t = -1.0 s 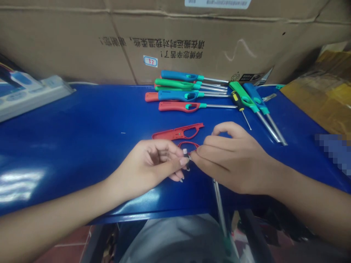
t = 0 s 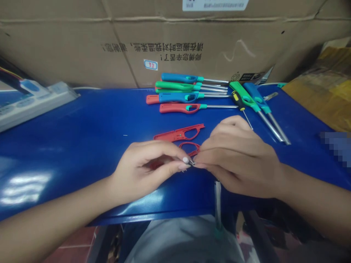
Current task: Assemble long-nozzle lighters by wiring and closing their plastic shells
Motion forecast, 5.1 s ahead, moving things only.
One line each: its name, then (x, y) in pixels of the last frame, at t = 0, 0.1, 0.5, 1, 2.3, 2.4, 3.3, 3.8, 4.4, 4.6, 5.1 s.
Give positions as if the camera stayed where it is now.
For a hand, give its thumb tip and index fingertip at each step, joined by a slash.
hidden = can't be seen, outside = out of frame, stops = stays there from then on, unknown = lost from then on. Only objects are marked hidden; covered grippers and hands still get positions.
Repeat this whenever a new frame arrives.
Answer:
small black igniter with white wires: (190, 163) (190, 163) (191, 162) (174, 136) (180, 154) (181, 156) (184, 161) (186, 161) (184, 155) stops
metal nozzle tube with teal tip: (218, 202) (220, 201) (225, 202) (211, 194) hidden hidden hidden hidden (217, 153) (216, 156) (210, 158)
left hand: (187, 164)/(188, 165) (187, 165)/(188, 166) (190, 167)/(187, 165) (181, 136)/(175, 140) (188, 153)/(180, 166) (188, 155)/(183, 167) (190, 160)/(184, 170) (192, 162)/(182, 174) (189, 159)/(180, 172) (193, 161)/(178, 174) (191, 158)/(179, 172)
right hand: (202, 157)/(199, 168) (206, 157)/(201, 170) (204, 157)/(204, 172) (193, 161)/(191, 131) (193, 168)/(193, 176) (189, 167)/(191, 172) (190, 169)/(189, 173) (192, 167)/(192, 173) (190, 156)/(185, 152) (184, 165)/(190, 157) (188, 163)/(192, 169)

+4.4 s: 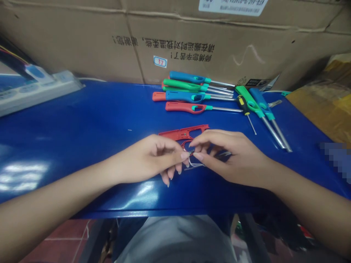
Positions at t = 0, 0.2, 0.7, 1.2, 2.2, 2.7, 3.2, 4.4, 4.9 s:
small black igniter with white wires: (190, 153) (191, 153) (192, 153) (193, 155) (195, 157) (193, 158) (193, 155) (190, 145) (187, 151)
metal nozzle tube with teal tip: (224, 154) (223, 157) (216, 159) (216, 161) (218, 162) (217, 160) (217, 147) (219, 145) (225, 142)
red lighter shell half: (183, 150) (183, 150) (183, 150) (183, 150) (183, 150) (183, 150) (183, 150) (181, 156) (180, 157)
left hand: (196, 158)/(186, 170) (200, 160)/(183, 172) (198, 157)/(184, 170) (196, 157)/(185, 170) (197, 161)/(188, 168) (194, 164)/(187, 169) (196, 158)/(184, 168) (179, 162)/(186, 150) (178, 162)/(186, 147)
right hand: (196, 155)/(191, 151) (190, 163)/(195, 156) (194, 162)/(198, 168) (191, 168)/(193, 169) (192, 166)/(194, 170) (193, 168)/(191, 159) (195, 156)/(190, 155) (199, 144)/(198, 147) (194, 150)/(196, 152)

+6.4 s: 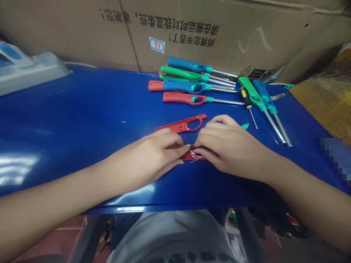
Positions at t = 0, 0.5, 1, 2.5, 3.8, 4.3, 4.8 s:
small black igniter with white wires: (191, 148) (192, 148) (191, 148) (182, 138) (184, 139) stops
red lighter shell half: (185, 155) (185, 154) (185, 154) (181, 143) (182, 145) (183, 145) (184, 150)
left hand: (184, 161)/(191, 152) (183, 160)/(188, 154) (183, 159)/(189, 155) (176, 151)/(185, 140) (173, 153)/(184, 146) (175, 154)/(184, 146) (183, 155)/(184, 152)
right hand: (196, 148)/(200, 152) (196, 151)/(200, 153) (197, 147)/(202, 153) (211, 138)/(201, 142) (195, 150)/(192, 152) (192, 137)/(214, 151) (191, 148)/(192, 152)

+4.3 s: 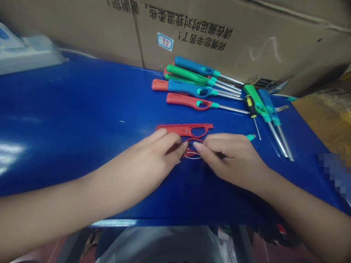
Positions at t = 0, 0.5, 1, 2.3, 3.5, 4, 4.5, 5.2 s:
metal nozzle tube with teal tip: (233, 144) (230, 146) (246, 135) (245, 137) hidden (234, 145) hidden hidden
left hand: (176, 162)/(186, 153) (186, 164)/(185, 160) (185, 164)/(187, 162) (183, 165)/(184, 163) (182, 160)/(183, 154) (176, 162)/(178, 157) (176, 162)/(180, 156) (173, 161)/(188, 155)
right hand: (197, 146)/(219, 163) (194, 156)/(194, 160) (198, 157)/(198, 161) (207, 158)/(202, 167) (217, 154)/(205, 148) (201, 158)/(197, 162) (203, 153)/(204, 155) (199, 149)/(199, 155)

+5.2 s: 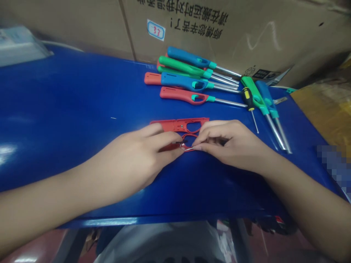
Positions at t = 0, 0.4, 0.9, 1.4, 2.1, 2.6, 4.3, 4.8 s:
metal nozzle tube with teal tip: hidden hidden hidden hidden (233, 140) (233, 140) (230, 148) (230, 148)
left hand: (167, 158)/(183, 152) (168, 157)/(181, 153) (170, 156)/(181, 152) (168, 159)/(180, 154) (168, 161)/(181, 155) (165, 156)/(175, 157) (173, 149)/(180, 152) (176, 150)/(176, 152)
right hand: (195, 145)/(195, 151) (194, 146)/(196, 149) (194, 145)/(194, 151) (194, 147)/(192, 152) (193, 146)/(189, 152) (191, 147)/(188, 152) (274, 99)/(280, 93) (274, 90)/(281, 85)

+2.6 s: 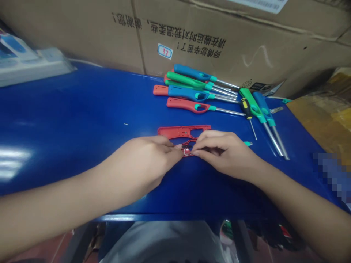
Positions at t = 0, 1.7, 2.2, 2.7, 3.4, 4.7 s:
teal plastic trigger: (286, 101) (286, 101) hidden hidden hidden (213, 132)
left hand: (172, 158)/(180, 159) (178, 152)/(185, 155) (181, 153)/(181, 155) (183, 153)/(181, 157) (180, 151)/(185, 154) (183, 154)/(185, 147)
right hand: (195, 151)/(191, 155) (271, 108)/(276, 103) (271, 100)/(277, 95) unknown

